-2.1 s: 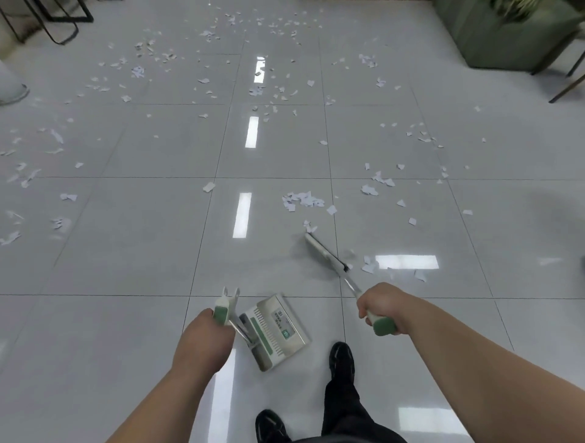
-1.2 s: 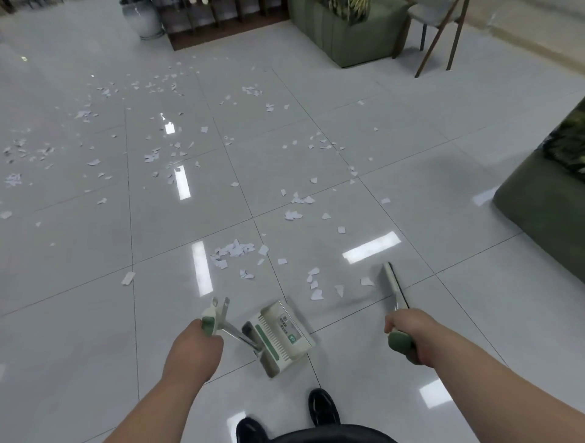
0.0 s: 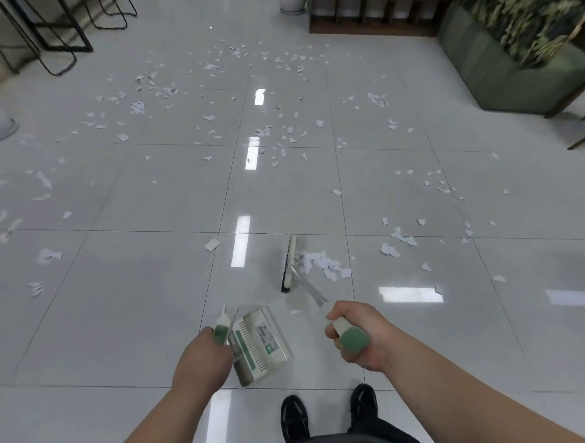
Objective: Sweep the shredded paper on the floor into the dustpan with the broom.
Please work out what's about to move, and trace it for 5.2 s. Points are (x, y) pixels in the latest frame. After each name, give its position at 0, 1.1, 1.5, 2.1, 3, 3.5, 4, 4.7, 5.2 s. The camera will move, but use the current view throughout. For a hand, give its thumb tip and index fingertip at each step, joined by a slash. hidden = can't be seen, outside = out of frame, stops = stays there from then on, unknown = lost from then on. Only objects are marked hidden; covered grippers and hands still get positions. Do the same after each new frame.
white and green broom: (313, 292) (260, 230) (295, 255) (316, 276) (488, 184) (536, 183) (479, 194) (414, 130) (484, 154)
white and green long-handled dustpan: (257, 345) (246, 304) (252, 331) (269, 350) (421, 227) (433, 199) (397, 175) (369, 156) (402, 148)
pile of shredded white paper: (320, 263) (317, 225) (308, 247) (330, 243) (428, 211) (427, 212) (427, 212) (410, 181) (413, 188)
left hand: (216, 350)/(220, 348) (193, 337)/(193, 333) (182, 357)/(186, 349) (222, 346)/(225, 344) (374, 210)/(374, 209) (397, 176)/(398, 178) (371, 155)/(373, 158) (346, 139)/(347, 141) (383, 132)/(384, 134)
right hand: (328, 320)/(327, 317) (278, 235)/(277, 238) (318, 266)/(314, 265) (350, 277)/(347, 282) (509, 198)/(503, 198) (541, 210)/(539, 209) (461, 205)/(464, 203) (420, 141)/(418, 144) (481, 165)/(481, 166)

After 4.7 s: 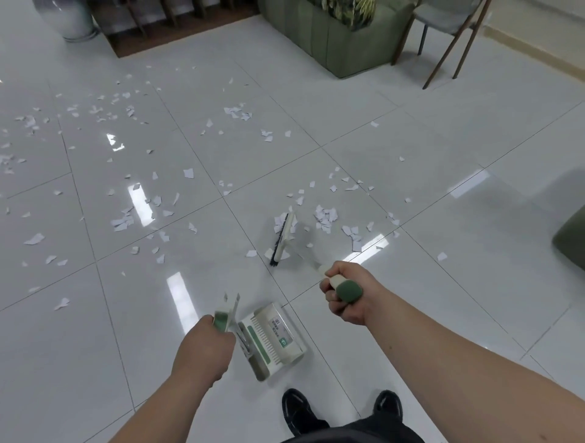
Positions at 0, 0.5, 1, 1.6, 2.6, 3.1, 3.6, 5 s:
white and green broom: (309, 258) (414, 252) (490, 210) (394, 169) (333, 176) (238, 158) (254, 150) (373, 104)
white and green long-handled dustpan: (269, 341) (309, 294) (373, 225) (380, 213) (279, 202) (209, 223) (209, 212) (346, 134)
pile of shredded white paper: (322, 220) (326, 215) (326, 215) (354, 161) (272, 153) (235, 157) (228, 190) (228, 190)
left hand: (220, 337)/(223, 337) (269, 284)/(272, 285) (326, 219)/(328, 219) (329, 205)/(332, 203) (234, 202)/(238, 202) (166, 234)/(171, 233) (175, 217)/(179, 217) (309, 129)/(310, 130)
right hand: (327, 280)/(326, 275) (421, 278)/(419, 273) (477, 233)/(478, 230) (404, 185)/(397, 186) (315, 197)/(316, 192) (232, 171)/(234, 171) (267, 162)/(269, 162) (369, 121)/(370, 121)

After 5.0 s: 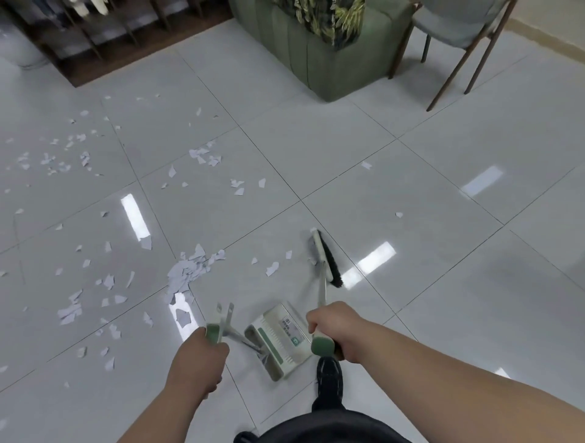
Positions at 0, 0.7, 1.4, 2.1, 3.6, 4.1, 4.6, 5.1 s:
white and green broom: (323, 289) (330, 256) (389, 204) (224, 204) (347, 86) (247, 114) (170, 137) (118, 202)
white and green long-handled dustpan: (280, 341) (276, 325) (279, 244) (204, 240) (299, 124) (239, 152) (167, 198) (129, 257)
left hand: (213, 352)/(217, 349) (213, 329)/(219, 326) (229, 246)/(232, 244) (178, 246)/(180, 244) (247, 132)/(249, 133) (202, 172)/(201, 170) (135, 226)/(135, 223) (110, 295)/(114, 293)
right hand: (313, 332)/(315, 326) (343, 287)/(342, 285) (387, 229)/(388, 226) (238, 227)/(237, 225) (347, 106)/(349, 103) (260, 133)/(259, 131) (193, 140)/(191, 140) (135, 209)/(134, 211)

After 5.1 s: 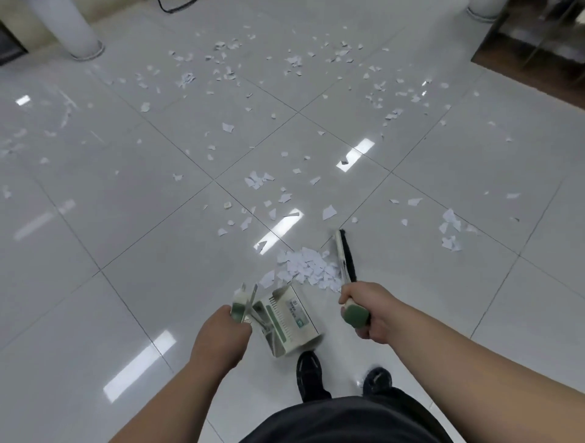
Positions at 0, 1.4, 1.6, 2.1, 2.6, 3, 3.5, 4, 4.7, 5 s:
white and green broom: (346, 276) (340, 250) (358, 222) (370, 208) (418, 229) (432, 196) (391, 173) (253, 198) (295, 162) (263, 158)
white and green long-handled dustpan: (284, 321) (323, 342) (333, 325) (348, 294) (354, 328) (365, 272) (335, 247) (237, 250) (219, 229) (222, 218)
pile of shredded white paper: (306, 268) (344, 234) (365, 233) (385, 211) (400, 211) (409, 176) (352, 176) (352, 176) (308, 134) (345, 178)
left hand: (236, 329)/(240, 328) (278, 414)/(279, 408) (297, 383)/(297, 377) (301, 368)/(299, 362) (310, 348)/(312, 349) (314, 307)/(315, 304) (279, 283)/(279, 280) (182, 275)/(185, 272) (169, 243)/(174, 239) (163, 238)/(166, 233)
right hand: (344, 305)/(342, 296) (369, 247)/(355, 250) (386, 229)/(376, 231) (409, 214)/(398, 216) (454, 210)/(452, 214) (465, 198)/(459, 199) (423, 189)/(419, 189) (283, 199)/(281, 202) (314, 169)/(315, 173) (294, 165)/(292, 170)

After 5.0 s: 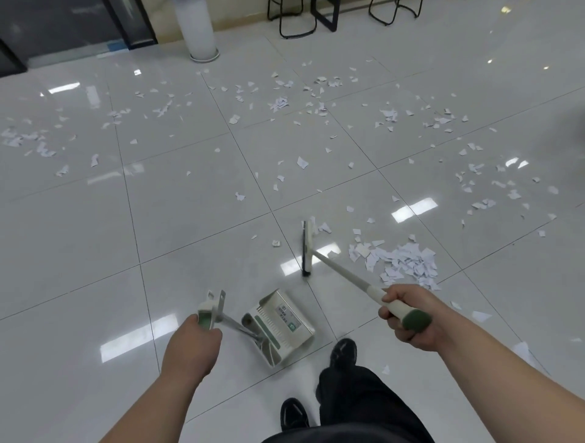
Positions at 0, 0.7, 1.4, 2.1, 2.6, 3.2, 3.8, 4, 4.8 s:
white and green broom: (346, 273) (339, 204) (443, 196) (427, 279) (387, 249) (424, 181) (576, 275) outside (542, 272)
white and green long-handled dustpan: (278, 328) (289, 252) (368, 200) (348, 203) (334, 208) (352, 196) (459, 242) (497, 263) (468, 231)
pile of shredded white paper: (404, 264) (404, 264) (450, 189) (407, 183) (407, 183) (425, 174) (457, 176) stops
left hand: (208, 336)/(213, 327) (250, 255)/(250, 256) (323, 178)/(329, 179) (334, 177)/(336, 179) (315, 172)/(316, 175) (331, 166)/(331, 168) (434, 190)/(435, 194) (464, 206)/(466, 210) (433, 183)/(437, 186)
right hand: (383, 305)/(375, 298) (364, 215)/(360, 221) (461, 219)/(455, 223) (403, 284)/(405, 290) (368, 247)/(373, 250) (413, 184)/(413, 187) (568, 299)/(555, 299) outside (513, 279)/(506, 283)

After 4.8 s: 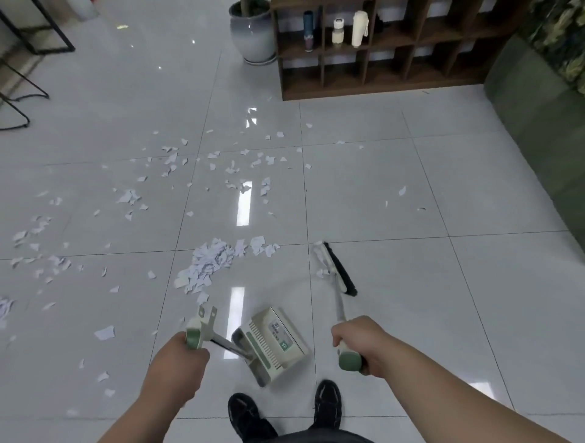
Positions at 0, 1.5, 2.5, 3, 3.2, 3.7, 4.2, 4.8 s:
white and green broom: (339, 303) (47, 327) (232, 223) (185, 199) (213, 183) (343, 161) (409, 149) (326, 140)
white and green long-handled dustpan: (269, 345) (25, 422) (175, 280) (192, 260) (204, 247) (277, 193) (320, 162) (263, 145)
pile of shredded white paper: (209, 261) (108, 280) (161, 226) (158, 192) (160, 246) stops
left hand: (191, 358)/(199, 352) outside (105, 302)/(117, 293) (132, 284)/(140, 280) (153, 265)/(159, 263) (235, 195)/(239, 196) (264, 159)/(267, 159) (231, 141)/(234, 144)
right hand: (336, 346)/(336, 339) (52, 341)/(58, 338) (227, 247)/(231, 243) (190, 209)/(193, 209) (228, 196)/(228, 196) (344, 182)/(344, 183) (402, 168)/(403, 169) (316, 159)/(318, 161)

